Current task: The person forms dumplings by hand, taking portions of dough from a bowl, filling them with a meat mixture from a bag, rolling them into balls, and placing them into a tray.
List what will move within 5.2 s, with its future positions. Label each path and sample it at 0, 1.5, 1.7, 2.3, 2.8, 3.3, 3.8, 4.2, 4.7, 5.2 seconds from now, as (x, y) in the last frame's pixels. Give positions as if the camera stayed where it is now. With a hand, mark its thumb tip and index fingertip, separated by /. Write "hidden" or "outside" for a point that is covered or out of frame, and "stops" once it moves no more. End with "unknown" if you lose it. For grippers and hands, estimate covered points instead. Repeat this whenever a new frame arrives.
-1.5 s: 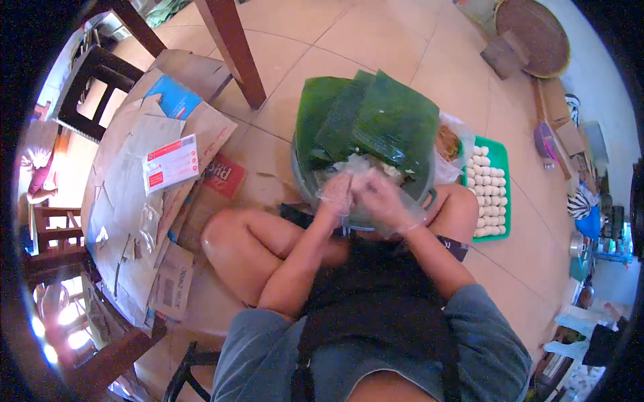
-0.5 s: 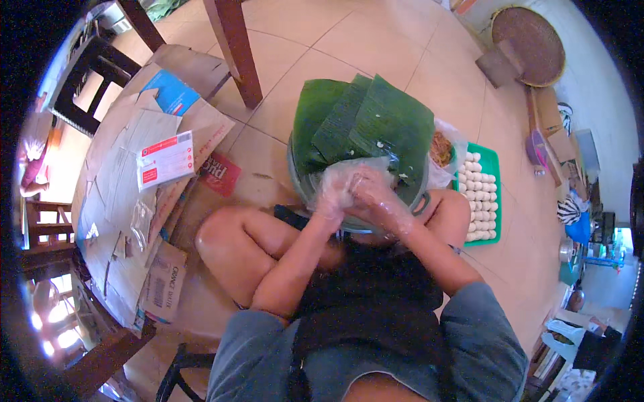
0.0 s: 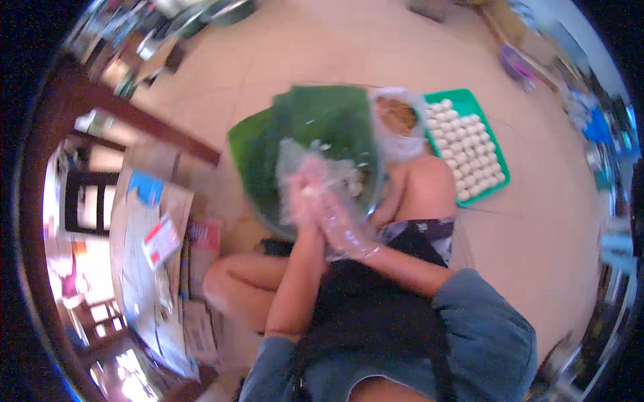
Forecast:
white oval dumpling: (313, 191) (455, 109) stops
left hand: (299, 175)/(318, 165) (294, 177)/(303, 177) (273, 195)/(285, 191) (191, 300)/(194, 284) (199, 394)/(195, 374) outside/(200, 393) (207, 398)/(201, 378) (192, 310)/(211, 285) (177, 153)/(197, 143) (215, 143)/(228, 137)
right hand: (318, 204)/(318, 182) (453, 102)/(455, 104) (466, 106)/(464, 105) (339, 236)/(335, 229) (313, 219)/(301, 208) (400, 115)/(385, 90) (360, 227)/(344, 204) (364, 284)/(356, 267) (447, 226)/(437, 228) (406, 191)/(412, 197)

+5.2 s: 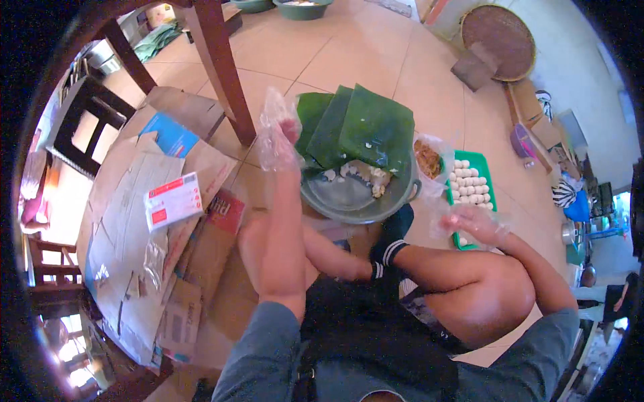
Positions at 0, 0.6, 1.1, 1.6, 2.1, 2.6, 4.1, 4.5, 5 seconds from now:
small portion of white dough: hidden hidden hidden hidden hidden hidden hidden (361, 218) (347, 210)
bunch of green banana leaves: (356, 129) (356, 129) (356, 129) (340, 123) (348, 120) (316, 115) (389, 164) stops
large lump of pale dough: (368, 175) (368, 175) (368, 175) (368, 175) (368, 175) (368, 175) (372, 188) (374, 208) (380, 211)
left hand: (266, 121)/(279, 121) (312, 128)/(325, 128) (292, 130)/(309, 129) (277, 136)/(271, 132) (302, 135)/(290, 134) (271, 122)/(274, 121) (278, 134)/(270, 129) (316, 163)/(313, 150) (365, 190)/(384, 179)
right hand: (451, 217)/(446, 223) (363, 153)/(364, 146) (337, 143)/(341, 142) (341, 162)/(344, 140) (355, 144)/(352, 134) (382, 127)/(381, 112) (365, 199)/(364, 197) (359, 229)/(352, 214) (369, 207)/(375, 193)

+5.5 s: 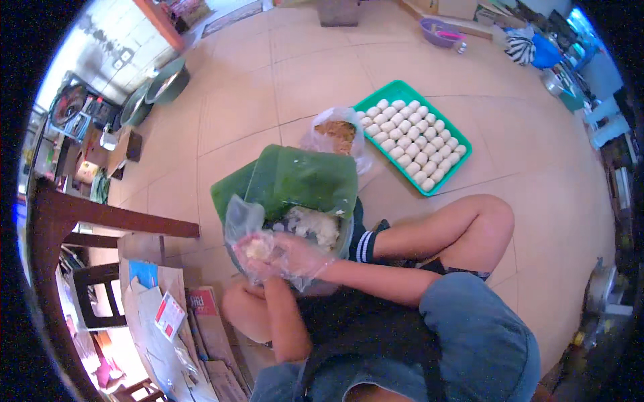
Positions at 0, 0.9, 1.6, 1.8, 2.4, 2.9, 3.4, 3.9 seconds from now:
small portion of white dough: (258, 248) hidden (284, 248) (280, 248) (269, 247) (274, 253) hidden hidden
left hand: (246, 251)/(251, 232) (281, 232)/(302, 207) (255, 240)/(273, 223) (274, 246)/(297, 222) (243, 232)/(260, 229) (241, 245)/(253, 230) (271, 251)/(296, 224) (266, 260)/(286, 231)
right hand: (278, 252)/(272, 237) (290, 229)/(305, 208) (298, 243)/(293, 233) (291, 267)/(284, 256) (292, 258)/(289, 242) (291, 240)/(292, 236) (281, 264)/(282, 242) (295, 281)/(285, 267)

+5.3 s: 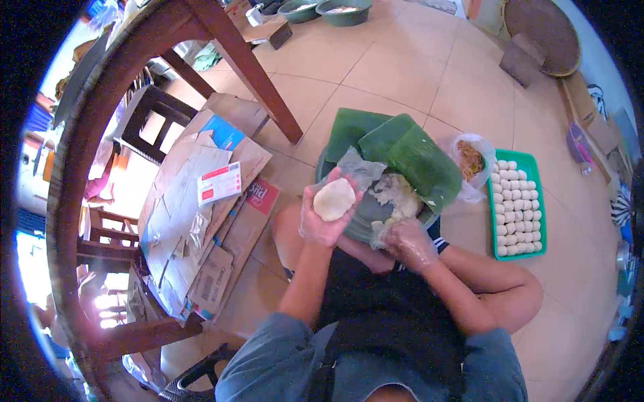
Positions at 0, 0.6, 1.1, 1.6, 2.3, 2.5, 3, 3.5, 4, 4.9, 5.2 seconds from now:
small portion of white dough: (334, 199) (248, 251) (208, 300) (167, 275) (216, 240) (185, 316) (216, 228) (277, 163) (274, 181) (282, 173) (284, 174)
bunch of green banana leaves: (394, 151) (396, 139) (432, 200) (432, 200) (404, 126) (346, 167) (385, 126) (383, 126) (354, 139) stops
large grey-green plastic bowl: (377, 192) (383, 170) (408, 239) (408, 239) (380, 154) (342, 192) (387, 158) (395, 158) (385, 171) stops
large lump of pale dough: (399, 195) (401, 174) (424, 234) (424, 234) (395, 165) (356, 202) (402, 166) (408, 161) (398, 170) stops
left hand: (309, 186)/(339, 172) (234, 246)/(243, 226) (190, 299)/(190, 283) (145, 279)/(144, 252) (200, 230)/(205, 213) (173, 295)/(172, 280) (201, 228)/(208, 215) (261, 160)/(270, 155) (257, 173)/(265, 168) (265, 165)/(276, 161) (266, 162)/(276, 159)
right hand: (390, 241)/(389, 235) (403, 208)/(407, 203) (488, 177)/(493, 157) (501, 183)/(503, 162) (375, 187)/(383, 184) (332, 187)/(337, 181) (381, 193)/(386, 184) (407, 187)/(410, 175) (410, 189)/(415, 180) stops

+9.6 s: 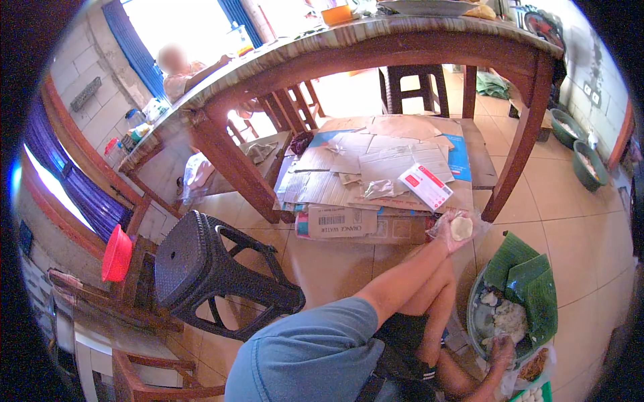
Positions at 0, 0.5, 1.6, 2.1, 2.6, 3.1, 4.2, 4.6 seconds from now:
small portion of white dough: (461, 228) (459, 230) (455, 233) (464, 234) (465, 232) (464, 234) (469, 244) (479, 283)
left hand: (455, 214)/(465, 213) (452, 216)/(462, 214) (449, 215)/(459, 219) (457, 213)/(469, 219) (454, 213)/(471, 218) (454, 216)/(463, 221) (473, 227)/(477, 236) (492, 263)/(493, 272)
right hand: (495, 341)/(507, 338) (495, 342)/(506, 338) (491, 340)/(502, 337) (499, 340)/(507, 338) (497, 340)/(505, 338) (496, 341)/(505, 339) (500, 336)/(511, 331) (498, 307)/(513, 293)

